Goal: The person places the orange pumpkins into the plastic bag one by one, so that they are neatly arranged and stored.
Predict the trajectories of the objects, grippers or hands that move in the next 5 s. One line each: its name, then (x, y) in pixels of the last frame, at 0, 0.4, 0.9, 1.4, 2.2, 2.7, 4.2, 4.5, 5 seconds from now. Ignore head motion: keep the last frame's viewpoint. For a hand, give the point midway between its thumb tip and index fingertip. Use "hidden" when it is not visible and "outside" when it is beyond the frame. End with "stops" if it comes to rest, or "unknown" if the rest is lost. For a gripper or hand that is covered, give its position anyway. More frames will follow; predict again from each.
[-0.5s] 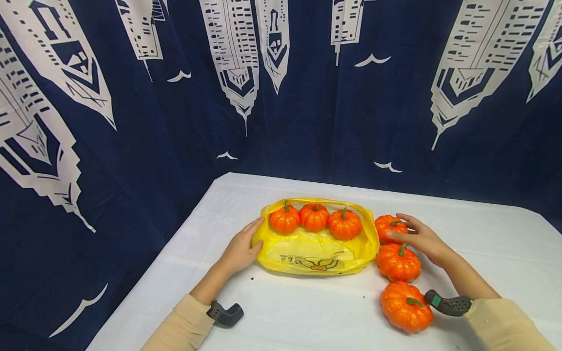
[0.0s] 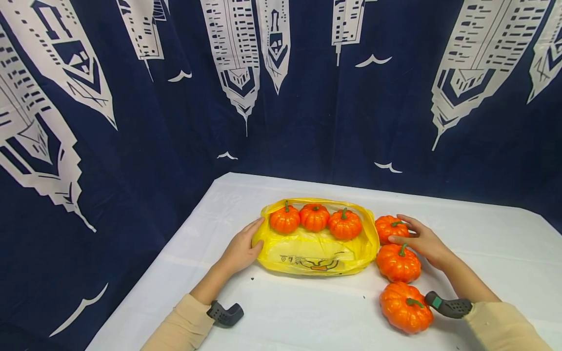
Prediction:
orange pumpkin: (392, 229) (392, 230) (392, 223) (389, 216) (367, 214) (342, 219) (285, 240) stops
right hand: (399, 227) (400, 226) (401, 218) (400, 210) (378, 208) (350, 212) (292, 233) stops

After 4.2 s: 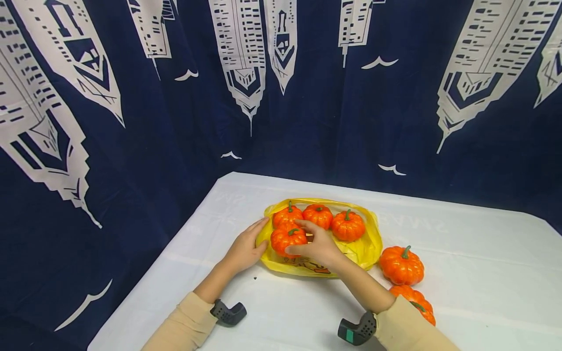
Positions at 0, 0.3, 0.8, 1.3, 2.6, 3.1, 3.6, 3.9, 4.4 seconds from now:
right hand: (296, 234) (295, 233) (294, 236) (293, 239) (311, 241) (332, 245) (371, 241) (388, 239) (413, 233)

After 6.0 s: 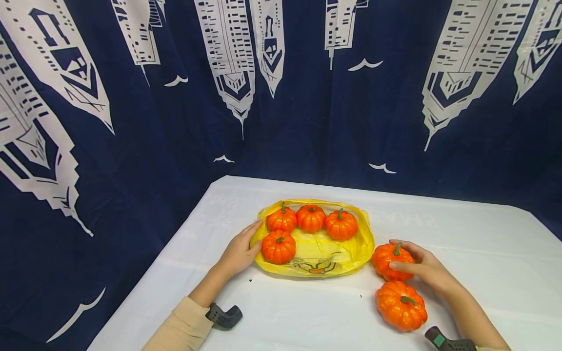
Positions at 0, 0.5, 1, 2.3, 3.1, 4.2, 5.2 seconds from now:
orange pumpkin: (393, 262) (393, 262) (393, 259) (375, 238) (343, 239) (313, 236) (313, 239)
right hand: (397, 251) (397, 250) (397, 247) (380, 228) (347, 227) (321, 226) (320, 230)

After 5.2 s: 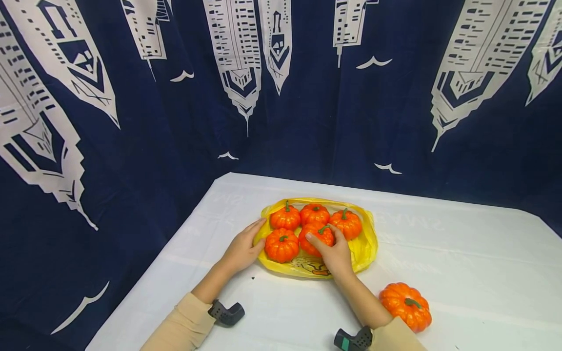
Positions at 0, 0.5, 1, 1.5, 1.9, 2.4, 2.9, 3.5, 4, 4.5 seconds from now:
right hand: (324, 229) (322, 232) (321, 234) (321, 235) (321, 233) (325, 228) (337, 213) (358, 212) (388, 229) (410, 252)

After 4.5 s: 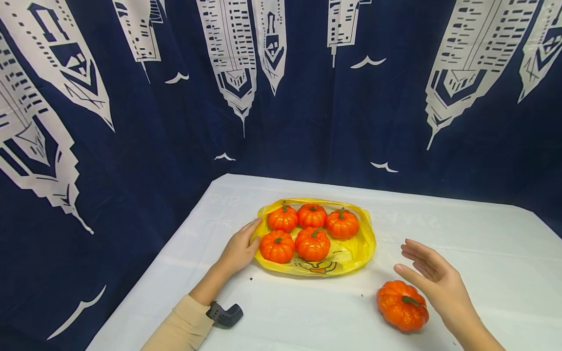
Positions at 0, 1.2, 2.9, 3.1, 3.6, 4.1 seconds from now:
orange pumpkin: (402, 305) (401, 305) (402, 305) (402, 304) (397, 299) (380, 273)
right hand: (406, 250) (408, 283) (405, 289) (406, 289) (404, 283) (387, 259)

